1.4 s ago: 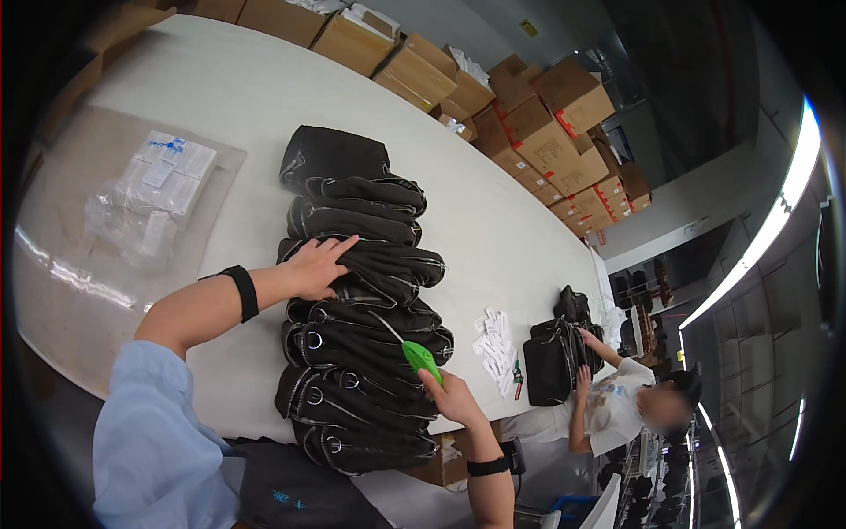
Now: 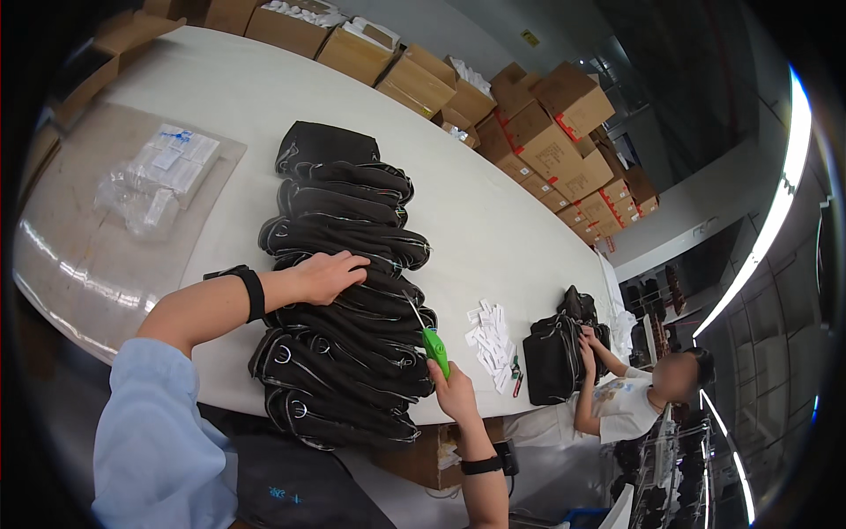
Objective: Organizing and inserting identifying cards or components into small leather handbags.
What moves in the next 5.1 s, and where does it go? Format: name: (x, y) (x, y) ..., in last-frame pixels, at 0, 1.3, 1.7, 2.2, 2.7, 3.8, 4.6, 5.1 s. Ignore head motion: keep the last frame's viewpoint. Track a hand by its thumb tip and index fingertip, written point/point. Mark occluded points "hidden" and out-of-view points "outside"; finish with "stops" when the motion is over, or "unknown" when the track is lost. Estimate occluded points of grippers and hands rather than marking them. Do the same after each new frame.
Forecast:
green air blow gun: (435, 349) (484, 298) (434, 377) (421, 366) (438, 371) (443, 394) (415, 383) (419, 391)
left hand: (344, 293)/(351, 286) (336, 305)/(346, 287) (339, 317)/(352, 314) (337, 324)/(363, 291) (337, 326)/(337, 310) (314, 331)/(321, 326) (311, 331)/(338, 299) (327, 331)/(338, 333)
right hand: (430, 363)/(440, 378) (482, 313)/(484, 331) (429, 393)/(435, 402) (416, 380)/(429, 397) (433, 386)/(436, 399) (439, 410)/(440, 418) (409, 403)/(426, 414) (413, 409)/(426, 420)

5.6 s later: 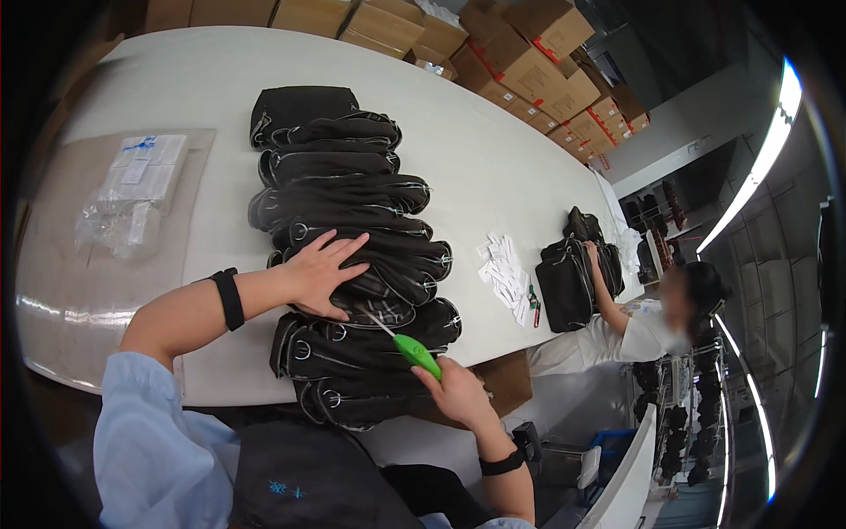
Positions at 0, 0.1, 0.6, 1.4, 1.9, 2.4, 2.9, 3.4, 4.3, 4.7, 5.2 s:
green air blow gun: (415, 352) (441, 348) (461, 384) (441, 389) (427, 362) (465, 348) (461, 360) (461, 352) (444, 398) (431, 410) (404, 415)
black leather handbag: (365, 283) (366, 280) (384, 289) (384, 289) (366, 284) (368, 293) stops
left hand: (344, 318)/(366, 265) (344, 316)/(364, 263) (372, 327)/(381, 311) (372, 343)/(390, 316) (341, 303)/(341, 290) (367, 312)/(368, 305) (366, 322)/(381, 316) (363, 320)/(379, 286) (372, 339)/(387, 315) (331, 344)/(358, 331) (328, 363)/(362, 312)
right hand: (417, 370)/(439, 374) (439, 364)/(457, 376) (457, 401)/(466, 407) (444, 408)/(457, 409) (427, 380)/(442, 384) (460, 366)/(469, 370) (461, 379)/(466, 378) (462, 368)/(477, 375) (441, 414)/(454, 421) (429, 430)/(440, 426) (407, 436)/(427, 436)

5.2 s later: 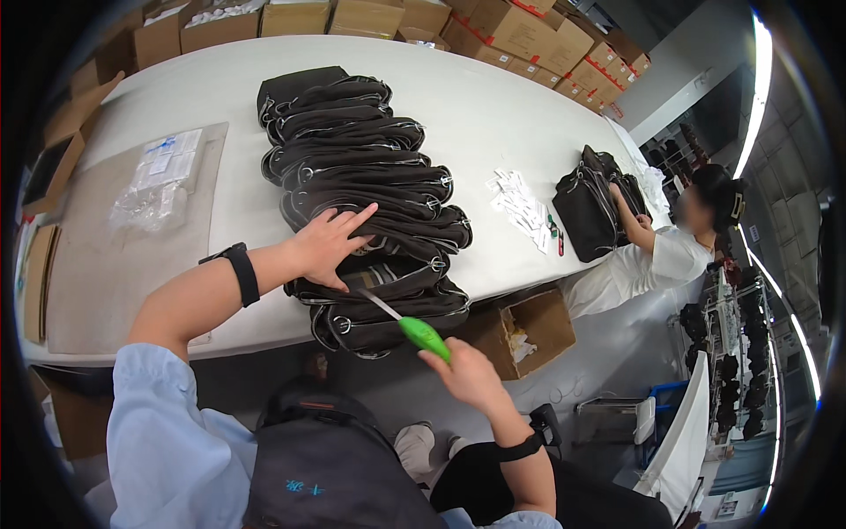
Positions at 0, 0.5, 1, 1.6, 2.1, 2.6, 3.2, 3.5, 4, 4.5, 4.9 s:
green air blow gun: (422, 335) (456, 331) (442, 315) (488, 296) (501, 149) (498, 320) (457, 370) (434, 392) (464, 374) (458, 328) hidden
black leather handbag: (387, 316) (387, 316) (387, 316) (387, 316) (387, 316) (409, 316) (399, 318) (401, 314) (395, 316) (390, 322) (387, 316)
left hand: (343, 289)/(370, 236) (350, 292)/(366, 275) (348, 304)/(366, 263) (345, 306)/(359, 267) (349, 309)/(357, 274) (380, 353)/(395, 339) (379, 344)/(383, 298) (377, 335)/(385, 294) (376, 314)/(383, 294) (369, 314)/(368, 305) (365, 302)/(362, 293)
right hand: (426, 355)/(449, 358) (450, 352)/(464, 361) (442, 334)/(468, 339) (484, 311)/(488, 322) (492, 156)/(501, 178) (489, 334)/(490, 341) (456, 386)/(473, 392) (432, 408)/(446, 409) (448, 378)/(450, 376) (446, 315)/(451, 314) (476, 332)/(483, 326)

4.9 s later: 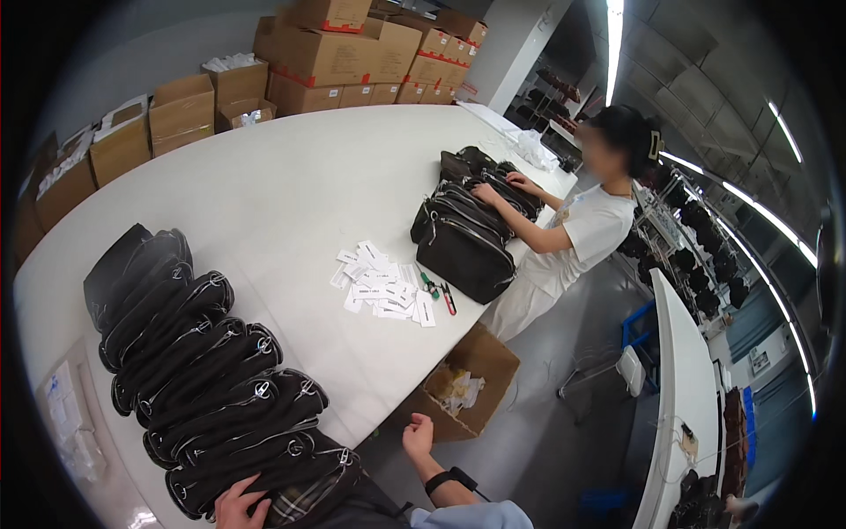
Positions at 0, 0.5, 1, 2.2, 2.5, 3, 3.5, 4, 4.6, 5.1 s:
stack of white cards: hidden (376, 281) (377, 280) (282, 393) (259, 411) (243, 418) (227, 425) (210, 433) hidden hidden
left hand: (264, 502)/(260, 490) (271, 501)/(266, 498) (280, 503)/(276, 501) (340, 468)/(268, 419) (256, 437)/(236, 420) (249, 416)/(270, 409) (213, 447)/(219, 424) (237, 433)/(177, 426) (250, 432)/(257, 431) (266, 498)/(195, 427)
right hand: (410, 427)/(415, 417) (372, 306)/(383, 254) (377, 292)/(371, 272) (260, 360)/(249, 365) (233, 366)/(225, 373) (229, 356)/(225, 369) (224, 425)/(216, 403) (249, 431)/(244, 449) (255, 444)/(243, 455) (226, 445)/(216, 454)

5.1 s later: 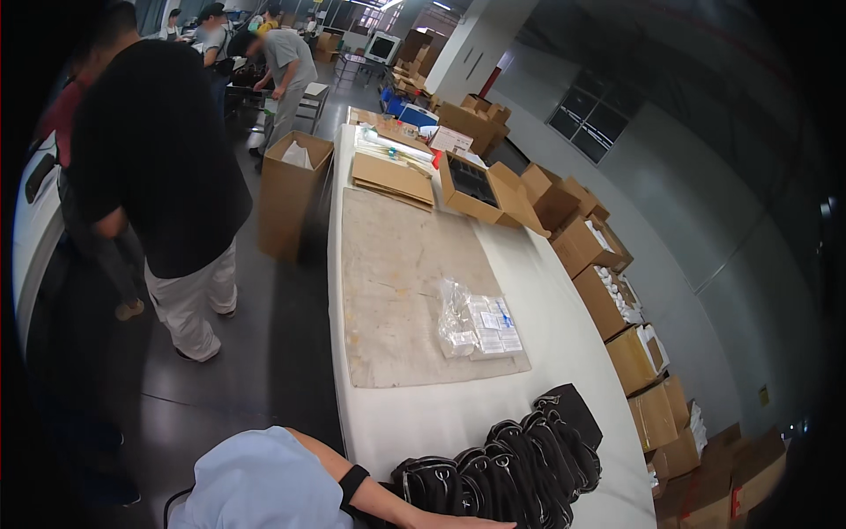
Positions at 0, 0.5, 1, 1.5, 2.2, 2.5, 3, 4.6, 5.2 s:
stack of white cards: hidden outside (499, 517) (478, 479) (541, 461) (590, 435) (547, 446) (570, 435) (540, 461)
white printed card: hidden hidden hidden hidden hidden hidden hidden (572, 435) (550, 480)
black leather handbag: (567, 444) (567, 444) (567, 444) (567, 444) (567, 444) (567, 444) (563, 456) (581, 463) (562, 463)
left hand: outside outside/(533, 522) outside/(531, 486) (502, 465)/(509, 480) (566, 469)/(567, 475) (614, 433)/(609, 440) (543, 449)/(544, 445) (594, 416)/(590, 439) (529, 466)/(536, 458)
right hand: outside/(471, 522) outside/(486, 522) (499, 515)/(500, 503) (501, 517)/(505, 507) (540, 478)/(538, 471) (595, 449)/(592, 452) (556, 464)/(555, 460) (569, 437)/(566, 441) (553, 491)/(556, 484)

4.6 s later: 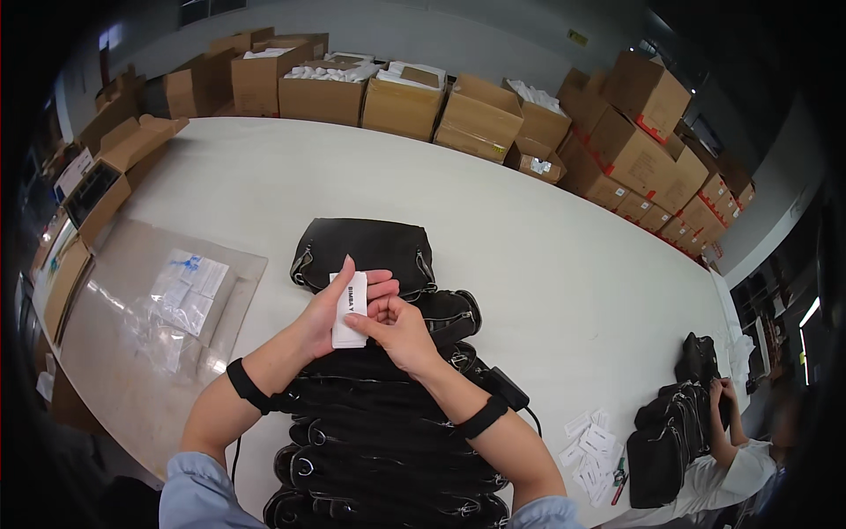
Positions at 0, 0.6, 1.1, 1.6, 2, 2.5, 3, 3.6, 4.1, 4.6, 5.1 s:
stack of white cards: (349, 311) (381, 336) (364, 272) (356, 277) (369, 363) (356, 441) (350, 355) (353, 347) (343, 314) (324, 305) (340, 427)
white printed card: (352, 307) (411, 356) (410, 357) hidden hidden hidden hidden hidden hidden hidden hidden
white printed card: hidden hidden hidden hidden (370, 359) (381, 426) (383, 394) (381, 398) (379, 343) hidden hidden
black leather handbag: (410, 317) (399, 325) (398, 320) (394, 311) (400, 321) stops
black leather handbag: (370, 362) (370, 362) (370, 362) (370, 362) (370, 362) (370, 362) (391, 366) (392, 365) (377, 354) stops
left hand: (348, 256)/(386, 276) (375, 359)/(375, 336) (379, 285)/(369, 282) (377, 276)/(371, 280) (365, 297)/(415, 319) (379, 422)/(392, 414) (336, 366)/(349, 351) (352, 362)/(348, 348) (360, 323)/(351, 317) (345, 301)/(350, 299) (371, 404)/(389, 397)
right hand: (350, 317)/(360, 316) (431, 359)/(423, 352) (431, 363)/(426, 357) (402, 325)/(407, 320) (371, 366)/(379, 363) (392, 429)/(392, 424) (400, 401)/(395, 393) (402, 405)/(394, 395) (406, 357)/(399, 343) (367, 358)/(373, 349) (378, 436)/(377, 433)

